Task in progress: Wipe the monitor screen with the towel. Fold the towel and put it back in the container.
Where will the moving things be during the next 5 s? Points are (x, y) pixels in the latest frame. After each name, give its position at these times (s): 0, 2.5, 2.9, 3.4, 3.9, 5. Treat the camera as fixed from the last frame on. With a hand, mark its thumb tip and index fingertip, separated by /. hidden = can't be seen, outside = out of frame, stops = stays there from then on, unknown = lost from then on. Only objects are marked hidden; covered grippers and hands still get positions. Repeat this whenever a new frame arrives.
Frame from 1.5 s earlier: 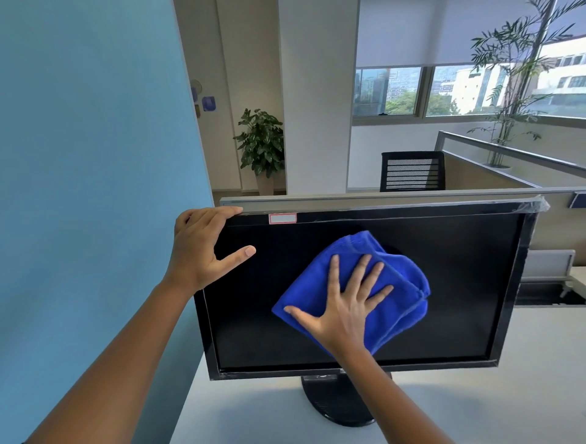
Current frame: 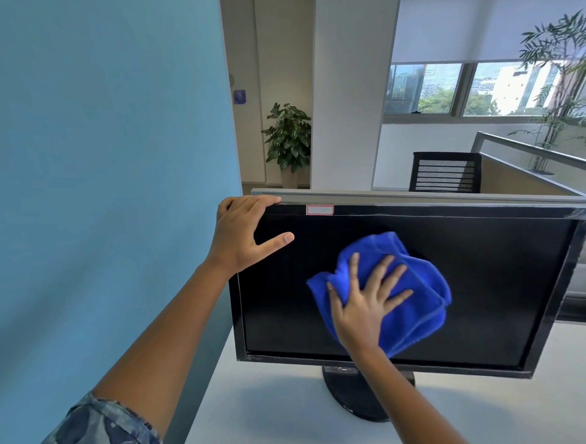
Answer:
blue towel: (385, 293) outside outside outside outside outside
left hand: (291, 225)/(278, 202) (295, 231)/(282, 205) (348, 380)/(321, 322) outside outside outside
right hand: (332, 279)/(354, 253) outside outside outside outside outside

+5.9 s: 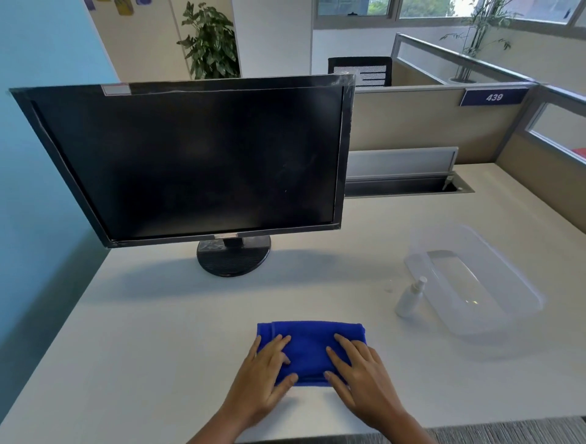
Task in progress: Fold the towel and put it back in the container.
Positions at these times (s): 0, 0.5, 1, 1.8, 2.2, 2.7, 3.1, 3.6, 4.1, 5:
blue towel: (310, 352) (316, 360) (439, 310) (492, 291) (488, 299) (501, 288) stops
small clear bottle cap: (389, 287) (389, 287) hidden hidden hidden hidden hidden hidden (426, 258) (425, 283)
left hand: (294, 366)/(290, 358) (294, 347)/(287, 328) (390, 311)/(381, 297) (462, 271)/(462, 272) (464, 281)/(443, 283) (430, 231)/(425, 227) (348, 301)/(334, 305) (346, 306)/(334, 307) stops
right hand: (330, 363)/(331, 352) (345, 348)/(341, 314) (485, 298)/(482, 270) (502, 275)/(497, 268) (499, 280)/(492, 280) (458, 248)/(460, 248) (368, 252)/(362, 244) (376, 289)/(375, 274) (415, 260)/(414, 249) (418, 286)/(422, 278)

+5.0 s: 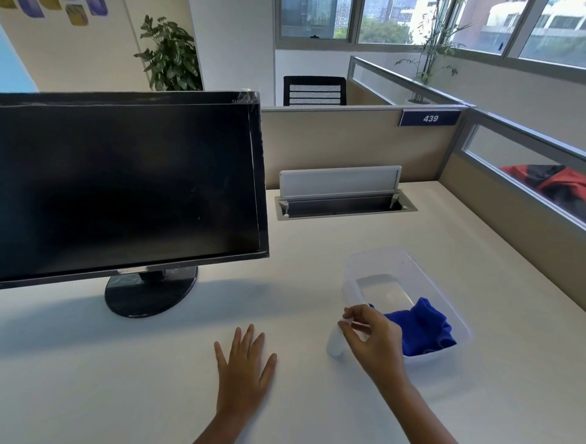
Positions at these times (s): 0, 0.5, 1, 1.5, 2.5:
small translucent spray bottle: (338, 340) (338, 340) (338, 338) (393, 269) (383, 280)
small clear bottle cap: (348, 320) (348, 319) (343, 319) (406, 252) (391, 265)
right hand: (341, 324)/(344, 315) (339, 321)/(344, 312) (335, 329)/(338, 310) (396, 255)/(412, 233) (381, 269)/(394, 249)

